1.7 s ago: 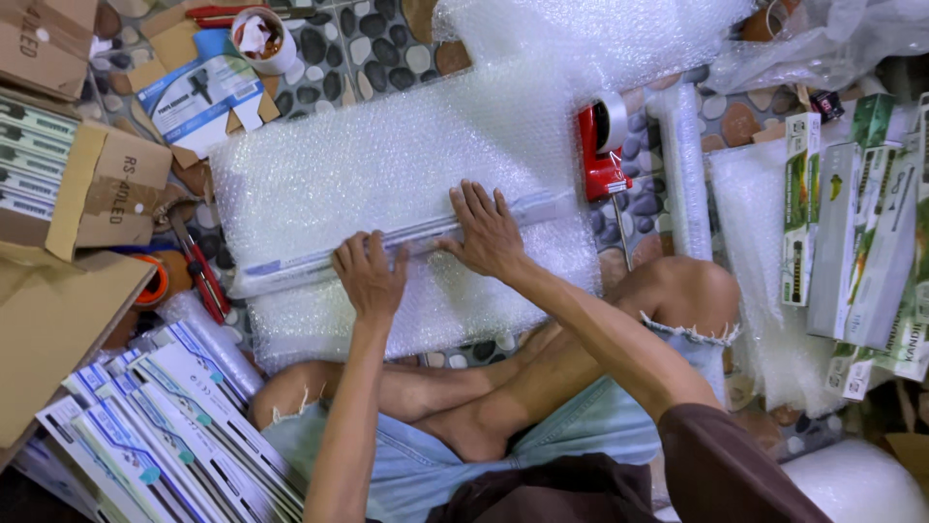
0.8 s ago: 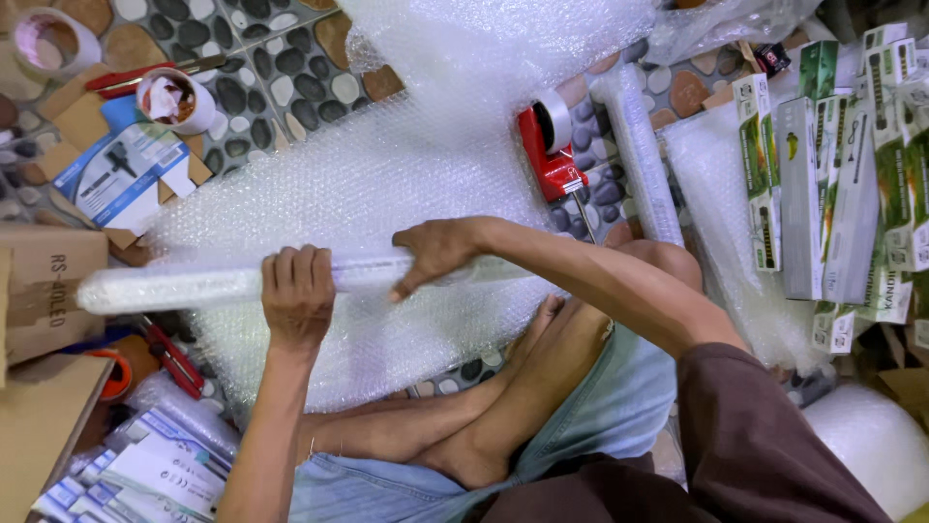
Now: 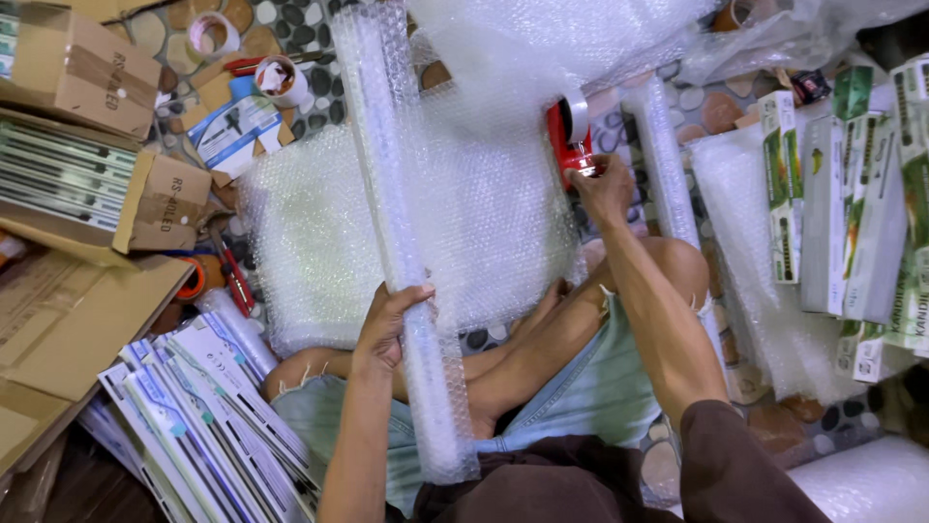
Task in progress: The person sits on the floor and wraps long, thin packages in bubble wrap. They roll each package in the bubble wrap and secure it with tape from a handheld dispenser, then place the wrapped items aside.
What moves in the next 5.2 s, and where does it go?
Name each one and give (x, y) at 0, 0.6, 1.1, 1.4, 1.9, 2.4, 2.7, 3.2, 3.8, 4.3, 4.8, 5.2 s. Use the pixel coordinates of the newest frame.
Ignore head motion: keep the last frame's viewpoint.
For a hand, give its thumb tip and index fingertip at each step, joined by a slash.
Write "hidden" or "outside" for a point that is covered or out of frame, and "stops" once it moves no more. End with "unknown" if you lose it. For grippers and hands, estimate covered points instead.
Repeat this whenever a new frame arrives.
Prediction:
long thin lamp package: (406, 247) (408, 278) (425, 284) (429, 290) (430, 278) (424, 281) (424, 284) (427, 275) (431, 274) (420, 278) stops
bubble wrap sheet: (406, 247) (411, 278) (425, 284) (429, 290) (431, 278) (425, 281) (425, 284) (427, 275) (432, 274) (423, 277) stops
left hand: (436, 300)/(425, 288) (437, 310)/(423, 295) (446, 321)/(449, 312) (434, 344)/(448, 348) (446, 323)/(418, 293) (447, 313)/(426, 276) (446, 311)/(438, 280) (442, 313)/(436, 283) (417, 374)/(390, 347) (410, 381)/(407, 375) (409, 382)/(408, 375) (420, 394)/(398, 368)
right hand: (564, 172)/(594, 161) (585, 197)/(597, 197) (417, 212)/(439, 209) (414, 214)/(417, 222) (567, 156)/(582, 150) (595, 173)/(598, 175) (573, 206)/(581, 204) (439, 266)/(468, 256) (587, 161)/(593, 156) (601, 173)/(607, 180) (412, 342)/(424, 339) (440, 336)/(462, 307)

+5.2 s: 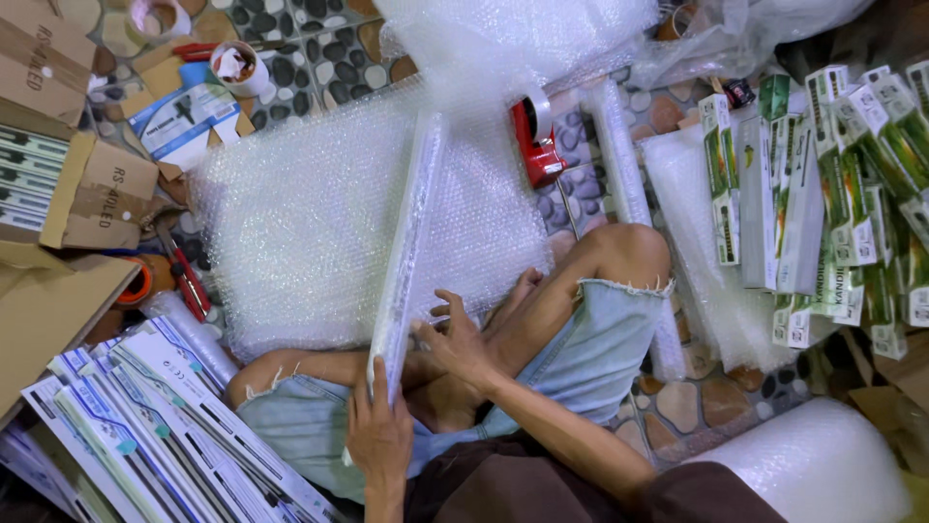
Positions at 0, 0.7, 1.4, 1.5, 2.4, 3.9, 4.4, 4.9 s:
long thin lamp package: (402, 276) (679, 232) (645, 192) stops
long thin lamp package: hidden hidden hidden hidden (319, 342) (372, 253) (375, 259) (362, 264)
bubble wrap sheet: (402, 276) (676, 233) hidden hidden hidden hidden hidden hidden
bubble wrap sheet: (370, 218) (370, 218) (370, 218) (370, 218) (370, 218) (348, 205) (354, 207) (355, 200)
left hand: (401, 394)/(378, 368) (437, 324)/(411, 277) (316, 462)/(266, 493) (321, 460)/(271, 498) (330, 365)/(303, 351) (364, 264)/(363, 261) (314, 296)/(312, 282) (274, 315)/(236, 292)
right hand: (421, 331)/(439, 303) (673, 275)/(703, 234) (707, 221)/(704, 238) (619, 226)/(617, 214) (418, 298)/(413, 291) (384, 244)/(388, 233) (458, 239)/(448, 222) (461, 239)/(455, 213)

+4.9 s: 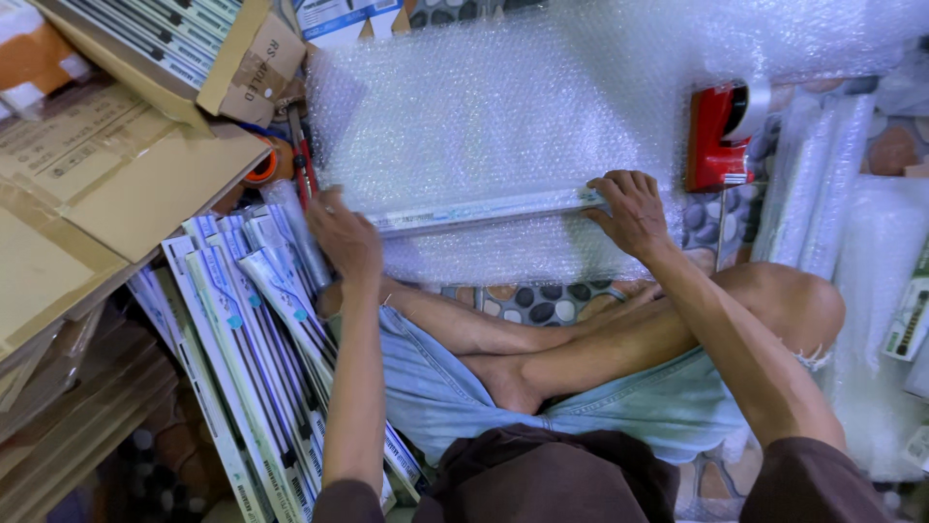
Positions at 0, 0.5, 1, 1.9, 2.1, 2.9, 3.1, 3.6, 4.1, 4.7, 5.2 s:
long thin lamp package: (472, 212) (481, 222) (480, 203) (473, 119) (451, 144) (523, 271) (507, 277) (516, 278) (527, 273) (516, 248) (513, 248)
bubble wrap sheet: (493, 145) (496, 142) (489, 128) (478, 97) (456, 137) (533, 279) (514, 284) (523, 286) (536, 279) (521, 253) (516, 255)
left hand: (371, 234)/(345, 202) (488, 228)/(449, 214) (489, 195)/(453, 183) (465, 146)/(465, 99) (464, 135)/(465, 131) (539, 321)/(526, 297) (524, 314)/(511, 290) (535, 313)/(515, 283) (537, 337)/(528, 327) (517, 320)/(488, 282) (515, 316)/(485, 275)
right hand: (583, 220)/(588, 190) (584, 236)/(601, 209) (522, 236)/(543, 189) (489, 143)/(512, 103) (493, 182)/(513, 165) (742, 176)/(740, 174) (732, 199)/(732, 197) (579, 204)/(588, 208) (544, 191)/(543, 192) (732, 179)/(745, 172) (721, 202)/(726, 211)

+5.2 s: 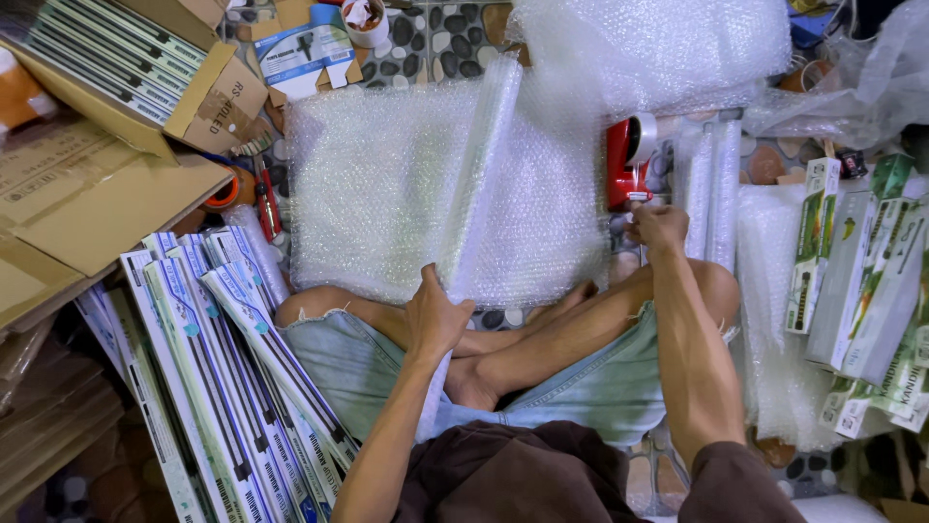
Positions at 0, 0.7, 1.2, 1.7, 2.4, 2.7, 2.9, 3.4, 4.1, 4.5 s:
long thin lamp package: hidden hidden (280, 382) (289, 372) (436, 220) (446, 232) (450, 231) (452, 231) (459, 234) (428, 241)
bubble wrap sheet: (436, 196) (436, 196) (436, 196) (436, 196) (436, 196) (436, 196) (436, 196) (446, 181) stops
left hand: (467, 310)/(439, 277) (484, 308)/(452, 274) (358, 386)/(312, 393) (334, 404)/(311, 420) (465, 232)/(460, 207) (467, 243)/(461, 222) (467, 244)/(461, 223) (442, 242)/(444, 239) (441, 244)/(438, 232) (313, 264)/(315, 255)
right hand: (636, 207)/(643, 216) (451, 267)/(492, 250) (661, 192)/(722, 155) (727, 243)/(744, 222) (472, 273)/(471, 268) (477, 284)/(471, 273) (476, 275)/(471, 272) (471, 223)/(468, 220) (534, 239)/(525, 219) (539, 235)/(530, 215)

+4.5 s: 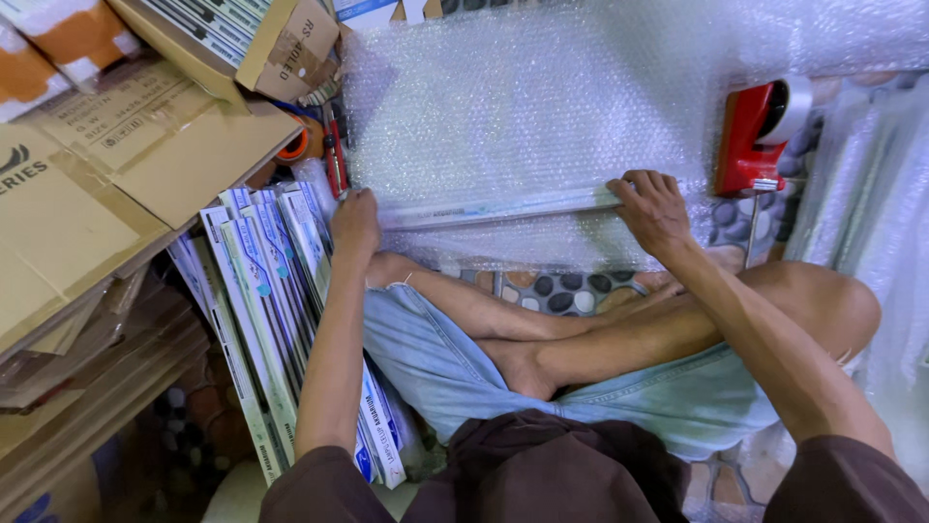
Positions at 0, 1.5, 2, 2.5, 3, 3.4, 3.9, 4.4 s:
long thin lamp package: (491, 209) (512, 153) (511, 94) (429, 219) (511, 241) (499, 253) (501, 269) (521, 274)
bubble wrap sheet: (523, 138) (522, 99) (517, 74) (437, 213) (520, 244) (503, 258) (503, 274) (525, 280)
left hand: (370, 221)/(372, 212) (534, 173)/(507, 139) (527, 124)/(520, 76) (421, 237)/(427, 212) (520, 319)/(511, 287) (526, 297)/(510, 276) (517, 298)/(499, 267) (536, 319)/(528, 296)
right hand: (617, 214)/(610, 191) (537, 150)/(570, 105) (530, 124)/(552, 73) (680, 197)/(646, 167) (770, 177)/(769, 178) (745, 202)/(746, 214) (651, 220)/(658, 220) (583, 226)/(614, 193)

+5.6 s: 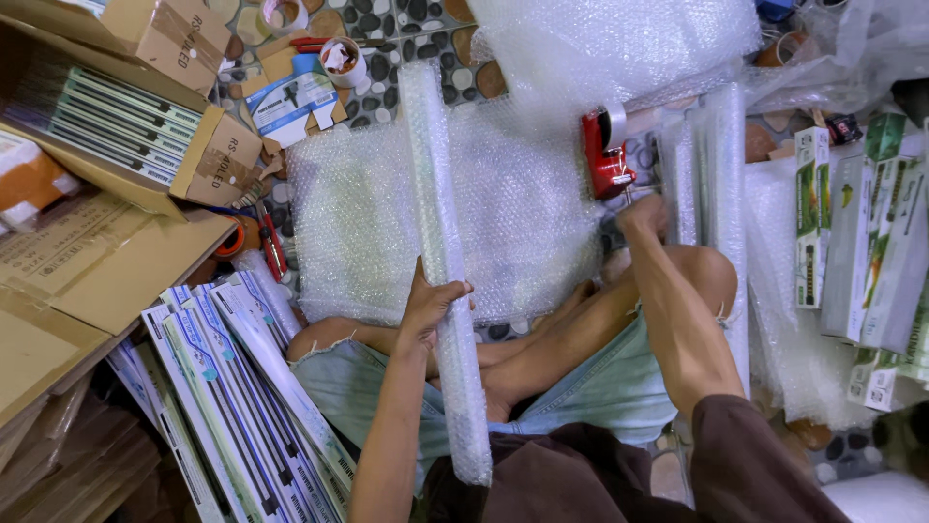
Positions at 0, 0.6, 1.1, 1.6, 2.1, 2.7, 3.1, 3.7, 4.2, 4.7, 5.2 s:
long thin lamp package: (444, 276) (451, 278) (398, 232) (417, 229) (419, 227) (413, 215) (683, 170) hidden hidden hidden hidden
long blue and white lamp package: hidden hidden hidden hidden hidden hidden hidden (297, 395) (370, 319) (441, 248) (440, 241)
bubble wrap sheet: (444, 276) (451, 278) (398, 232) (417, 229) (419, 227) (413, 215) (683, 170) hidden hidden hidden hidden
left hand: (471, 298)/(449, 274) (481, 302)/(466, 282) (436, 242)/(422, 233) (446, 238)/(427, 223) (445, 231)/(427, 212) (446, 228)/(449, 226) (445, 279)/(406, 252) (336, 422)/(310, 448) (365, 369)/(335, 361) (439, 265)/(436, 241) (454, 266)/(426, 235)
right hand: (636, 213)/(641, 214) (454, 271)/(468, 242) (606, 167)/(615, 162) (615, 160)/(625, 156) (620, 191)/(627, 189) (465, 327)/(480, 299) (684, 294)/(748, 261) (778, 324)/(797, 327) (481, 302)/(464, 271) (494, 295)/(484, 280) (492, 267)/(489, 261)

